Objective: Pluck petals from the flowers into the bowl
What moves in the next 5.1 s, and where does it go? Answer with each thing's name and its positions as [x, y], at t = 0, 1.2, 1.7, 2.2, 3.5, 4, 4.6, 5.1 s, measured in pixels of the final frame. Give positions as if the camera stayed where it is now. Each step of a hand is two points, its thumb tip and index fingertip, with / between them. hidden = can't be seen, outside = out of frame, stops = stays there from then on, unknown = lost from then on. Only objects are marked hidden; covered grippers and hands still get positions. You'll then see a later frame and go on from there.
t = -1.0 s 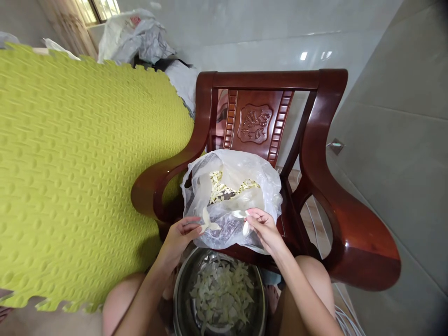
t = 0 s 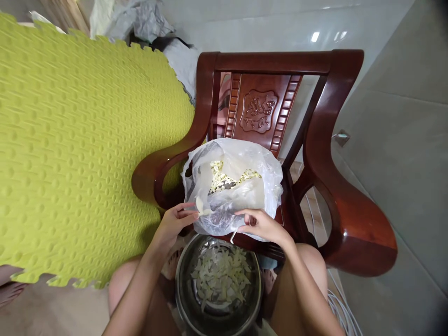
cream three-petal flower stack: [202, 208] [214, 215] [222, 222] [209, 215] [209, 216] [231, 225] [222, 218] [200, 203]
thin white petal layer: hidden hidden hidden [254, 199] [224, 223] [240, 257] hidden hidden
left hand: [201, 215]/[195, 206] [216, 222]/[201, 212] [217, 224]/[211, 214] [204, 214]/[194, 209] [216, 216]/[211, 226] [224, 230]/[223, 222] [217, 210]/[217, 214] [204, 204]/[192, 189]
right hand: [238, 223]/[236, 218] [219, 231]/[212, 216] [227, 218]/[224, 218] [259, 196]/[257, 201] [230, 213]/[228, 215] [234, 212]/[235, 204] [234, 212]/[234, 211] [218, 228]/[226, 227]

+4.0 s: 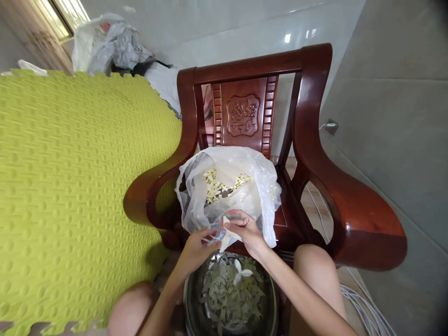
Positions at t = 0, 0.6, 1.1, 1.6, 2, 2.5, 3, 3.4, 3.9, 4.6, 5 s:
cream three-petal flower stack: [226, 237] [215, 231] [191, 219] [210, 229] [212, 232] [196, 227] hidden hidden hidden hidden hidden
cream three-petal flower stack: hidden hidden hidden hidden hidden hidden hidden [209, 179] [226, 221] [225, 220] [221, 224]
left hand: [221, 244]/[219, 235] [207, 225]/[210, 228] [194, 220]/[182, 205] [214, 229]/[204, 218] [213, 230]/[206, 218] [202, 222]/[193, 217] [210, 201]/[209, 200] [221, 195]/[219, 189] [228, 224]/[225, 235] [229, 226]/[219, 236] [220, 222]/[215, 230]
right hand: [226, 223]/[228, 214] [227, 223]/[229, 222] [214, 242]/[223, 239] [214, 231]/[210, 228] [218, 226]/[216, 230] [238, 205]/[236, 210] [242, 206]/[243, 217] [241, 204]/[243, 216] [228, 220]/[225, 225] [230, 222]/[225, 213] [233, 215]/[221, 224]

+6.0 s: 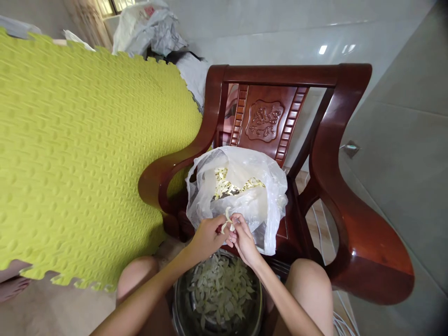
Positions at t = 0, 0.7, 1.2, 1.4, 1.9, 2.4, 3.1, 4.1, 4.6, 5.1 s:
cream three-petal flower stack: [227, 221] [233, 222] [235, 220] [234, 218] [236, 220] [237, 221] [235, 229] [233, 238] [228, 229] [226, 225]
left hand: [229, 226]/[222, 233] [235, 234]/[235, 230] [240, 230]/[233, 223] [236, 222]/[232, 221] [229, 222]/[232, 232] [237, 228]/[230, 213] [227, 219]/[237, 221] [229, 234]/[229, 226] [227, 224]/[224, 210] [226, 222]/[218, 209]
right hand: [233, 218]/[232, 224] [242, 215]/[237, 216] [243, 217]/[240, 216] [242, 218]/[238, 218] [246, 216]/[242, 219] [246, 216]/[246, 221] [243, 221]/[242, 228] [238, 227]/[241, 230] [243, 217]/[233, 222] [235, 227]/[239, 220]

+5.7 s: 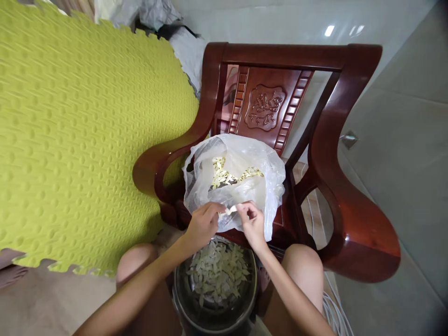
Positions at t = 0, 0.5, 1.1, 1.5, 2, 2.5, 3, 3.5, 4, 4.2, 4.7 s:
cream three-petal flower stack: [230, 210] [228, 212] [233, 210] [230, 214] [227, 218] [229, 229] [226, 222] [225, 225] [225, 223] [227, 229] [228, 224]
left hand: [219, 214]/[227, 216] [226, 206]/[223, 203] [232, 213]/[225, 210] [230, 210]/[230, 212] [230, 212]/[228, 216] [228, 219]/[229, 224] [222, 213]/[223, 218] [225, 218]/[226, 223] [230, 217]/[228, 220] [233, 218]/[231, 228] [230, 215]/[234, 223]
right hand: [234, 207]/[235, 215] [239, 202]/[238, 208] [234, 207]/[247, 207] [229, 213]/[239, 210] [227, 218]/[228, 213] [225, 229]/[228, 223] [225, 218]/[224, 213] [224, 221]/[227, 219] [228, 219]/[231, 218] [227, 220]/[231, 217] [229, 215]/[228, 215]

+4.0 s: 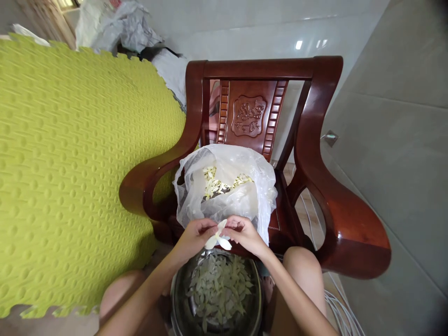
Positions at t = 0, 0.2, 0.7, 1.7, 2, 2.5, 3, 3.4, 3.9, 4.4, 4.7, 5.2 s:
cream three-petal flower stack: [218, 237] [221, 243] [221, 237] [221, 233] [221, 231] [222, 236] [223, 219] [226, 221] [219, 213] [186, 204] [199, 209] [214, 227]
thin white petal layer: hidden hidden hidden hidden hidden hidden hidden hidden [249, 202] [397, 224] [237, 212] [233, 217]
left hand: [223, 229]/[222, 233] [225, 231]/[225, 241] [222, 228]/[228, 236] [220, 228]/[226, 230] [222, 229]/[223, 234] [221, 227]/[219, 240] [221, 223]/[218, 228] [215, 223]/[215, 229] [211, 213]/[209, 227] [184, 194]/[184, 208] [203, 208]/[205, 207] [217, 216]/[221, 213]
right hand: [221, 232]/[224, 230] [220, 233]/[225, 229] [221, 228]/[221, 227] [224, 229]/[217, 226] [223, 226]/[218, 227] [223, 231]/[224, 241] [228, 221]/[226, 225] [237, 214]/[235, 220] [253, 202]/[247, 208] [340, 209]/[336, 206] [236, 211]/[235, 209] [229, 221]/[236, 216]

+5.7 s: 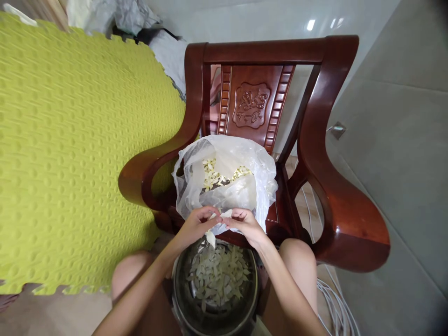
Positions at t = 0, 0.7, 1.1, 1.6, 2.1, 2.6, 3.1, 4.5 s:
cream three-petal flower stack: [211, 230] [190, 231] [207, 229] [203, 227] [212, 218] [216, 223] [214, 218] [224, 233]
thin white petal layer: [226, 215] [232, 251] hidden hidden hidden hidden hidden hidden
left hand: [224, 219]/[221, 219] [201, 219]/[207, 206] [213, 229]/[214, 208] [207, 221]/[202, 197] [213, 214]/[210, 201] [216, 218]/[210, 207] [213, 215]/[207, 207] [223, 234]/[220, 232]
right hand: [223, 218]/[222, 219] [230, 224]/[227, 222] [227, 220]/[224, 222] [219, 217]/[217, 222] [219, 220]/[216, 216] [219, 222]/[231, 215] [219, 218]/[224, 213] [222, 219]/[221, 218]

